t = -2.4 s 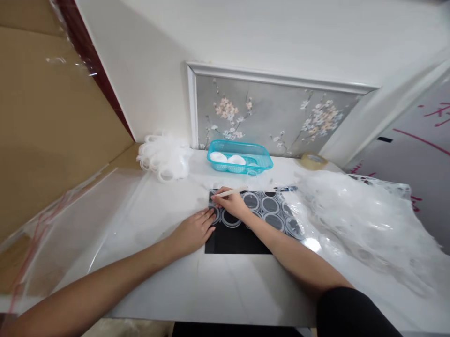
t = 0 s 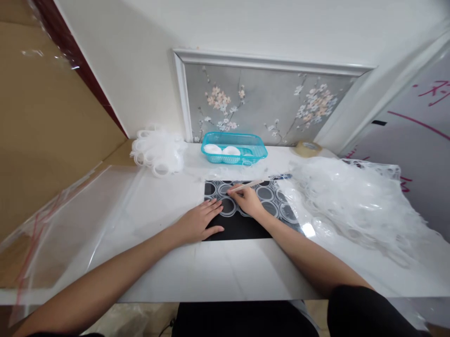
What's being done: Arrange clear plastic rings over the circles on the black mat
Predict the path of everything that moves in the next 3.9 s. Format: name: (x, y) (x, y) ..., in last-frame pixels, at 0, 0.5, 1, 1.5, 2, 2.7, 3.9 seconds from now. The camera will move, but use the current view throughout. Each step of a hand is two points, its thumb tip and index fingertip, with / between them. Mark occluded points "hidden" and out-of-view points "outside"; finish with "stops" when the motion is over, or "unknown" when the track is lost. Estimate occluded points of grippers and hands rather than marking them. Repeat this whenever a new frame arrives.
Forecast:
white-handled craft knife: (245, 185) (246, 185) (242, 188) (265, 186) (267, 186) (266, 187) (283, 189)
right hand: (230, 190)/(229, 193) (229, 191)/(229, 195) (240, 183)/(235, 183) (248, 191)/(246, 195) (249, 191)/(249, 200) (249, 191)/(247, 196) (271, 192)/(270, 199)

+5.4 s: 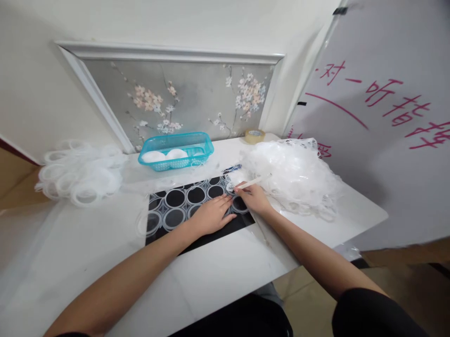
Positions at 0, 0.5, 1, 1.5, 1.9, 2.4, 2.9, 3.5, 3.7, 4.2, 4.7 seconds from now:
white-handled craft knife: (249, 183) (245, 193) (272, 149) (242, 183) (245, 183) (246, 183) (268, 157) (230, 188) (230, 189) (229, 195) (253, 150)
left hand: (235, 216)/(232, 202) (235, 216)/(233, 202) (232, 216)/(232, 203) (232, 217)/(232, 203) (234, 216)/(233, 203) (234, 216)/(233, 203) (234, 217)/(233, 205) (217, 226)/(215, 211) (217, 226)/(215, 211) (218, 227)/(216, 211) (213, 231)/(213, 212)
right hand: (235, 188)/(234, 192) (235, 192)/(230, 195) (273, 153)/(273, 153) (232, 182)/(230, 185) (233, 188)/(231, 192) (233, 187)/(232, 191) (257, 162)/(252, 161) (217, 195)/(215, 198) (216, 196)/(215, 199) (215, 201)/(212, 204) (238, 158)/(235, 160)

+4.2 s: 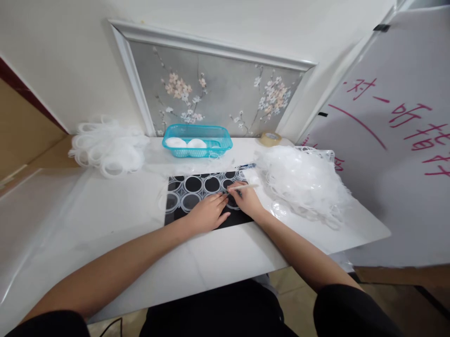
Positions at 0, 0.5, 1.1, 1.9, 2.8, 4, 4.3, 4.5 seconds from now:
white-handled craft knife: (244, 187) (273, 149) (228, 183) (248, 152) (217, 181) (214, 187) stops
left hand: (230, 214)/(229, 200) (226, 216)/(227, 200) (210, 214)/(209, 198) (209, 216)/(208, 201) (210, 222)/(205, 203) (210, 224)/(202, 206) stops
right hand: (230, 191)/(226, 193) (258, 154)/(254, 156) (212, 189)/(208, 192) (237, 162)/(234, 163) (197, 191)/(195, 195) stops

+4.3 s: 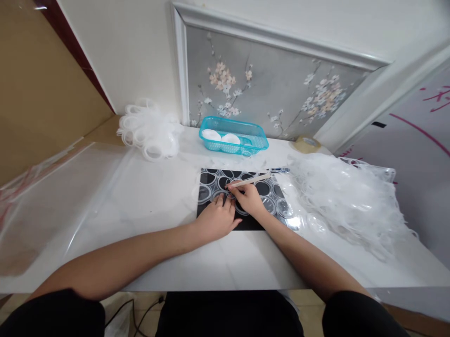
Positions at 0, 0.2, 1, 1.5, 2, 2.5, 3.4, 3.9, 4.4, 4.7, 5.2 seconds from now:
white-handled craft knife: (250, 181) (250, 181) (293, 138) (262, 165) (265, 166) (262, 177) (259, 175) (268, 171) (267, 174) (269, 176) (268, 179)
clear plastic sheet of rings: (241, 191) (241, 191) (249, 193) (252, 191) (256, 192) (253, 195) (257, 196) stops
clear plastic ring: hidden hidden hidden hidden hidden hidden (208, 167) (224, 139) (265, 186) (269, 188) (276, 193)
clear plastic ring: hidden hidden (255, 146) (254, 173) (259, 174) (241, 184) (240, 183) (249, 183) (248, 187) (249, 191) (249, 195)
left hand: (240, 220)/(231, 201) (240, 220)/(232, 201) (240, 220)/(235, 201) (235, 195)/(236, 189) (223, 181)/(228, 178) (220, 175)/(218, 176) (212, 155)/(210, 159) (217, 123)/(210, 127) (251, 145)/(261, 154) (254, 147)/(265, 158) (266, 157)/(260, 171)
right hand: (229, 186)/(225, 189) (229, 187)/(225, 190) (265, 145)/(262, 147) (256, 166)/(254, 168) (266, 161)/(265, 160) (245, 174)/(241, 173) (242, 171)/(238, 173) (254, 171)/(246, 171) (255, 174)/(252, 172) (258, 179)/(254, 178) (259, 184)/(254, 183)

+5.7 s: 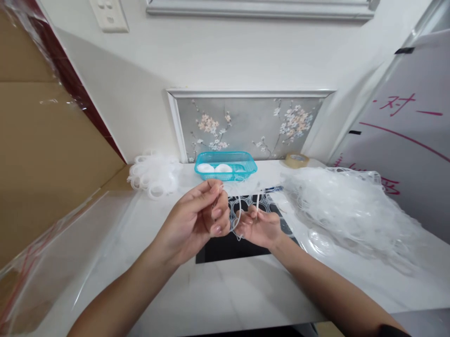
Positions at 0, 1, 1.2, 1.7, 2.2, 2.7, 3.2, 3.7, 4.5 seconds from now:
white-handled craft knife: (257, 203) (325, 159) (347, 156) (265, 171) (230, 197) (226, 200) (225, 200) (223, 202) (222, 209)
clear plastic ring: (229, 208) (269, 176) (276, 176) (244, 187) hidden hidden hidden hidden hidden
clear plastic ring: (242, 229) (253, 182) (259, 179) (242, 191) hidden hidden hidden hidden hidden
left hand: (224, 188)/(220, 200) (238, 247)/(230, 183) (233, 245)/(234, 193) (203, 198)/(197, 194) (204, 206)/(200, 210) (201, 209)/(195, 204) (202, 209)/(197, 205) stops
right hand: (259, 215)/(257, 218) (338, 142)/(314, 152) (369, 139)/(348, 143) (244, 160)/(241, 161) (211, 200)/(210, 200) (207, 207)/(206, 205) (208, 205)/(206, 205) (206, 206)/(205, 207) (204, 211)/(199, 213)

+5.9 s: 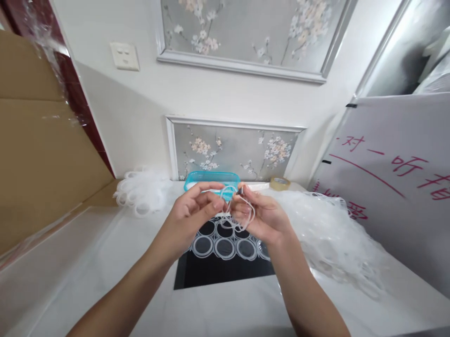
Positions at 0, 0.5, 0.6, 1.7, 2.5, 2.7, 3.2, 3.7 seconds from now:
white-handled craft knife: (242, 189) (247, 186) (244, 187) (250, 187) (243, 188) (240, 189) (299, 171) (311, 172)
clear plastic ring: (242, 213) (237, 216) (236, 214) hidden hidden (215, 205) (234, 182) hidden
clear plastic ring: (238, 215) (235, 221) (234, 220) hidden hidden (216, 206) (234, 182) hidden
clear plastic ring: (228, 197) (229, 205) (227, 206) (221, 205) (221, 209) (211, 202) (234, 182) hidden
left hand: (220, 200)/(222, 188) (230, 209)/(234, 200) (229, 207)/(235, 204) (222, 203)/(214, 199) (208, 207)/(202, 212) (210, 206)/(211, 196) (238, 178)/(235, 181) (243, 176)/(241, 176)
right hand: (244, 188)/(242, 188) (244, 182)/(244, 183) (244, 182)/(243, 184) (233, 197)/(228, 197) (234, 188)/(232, 190) (226, 192)/(222, 191) (299, 170)/(301, 171) (311, 172)/(313, 172)

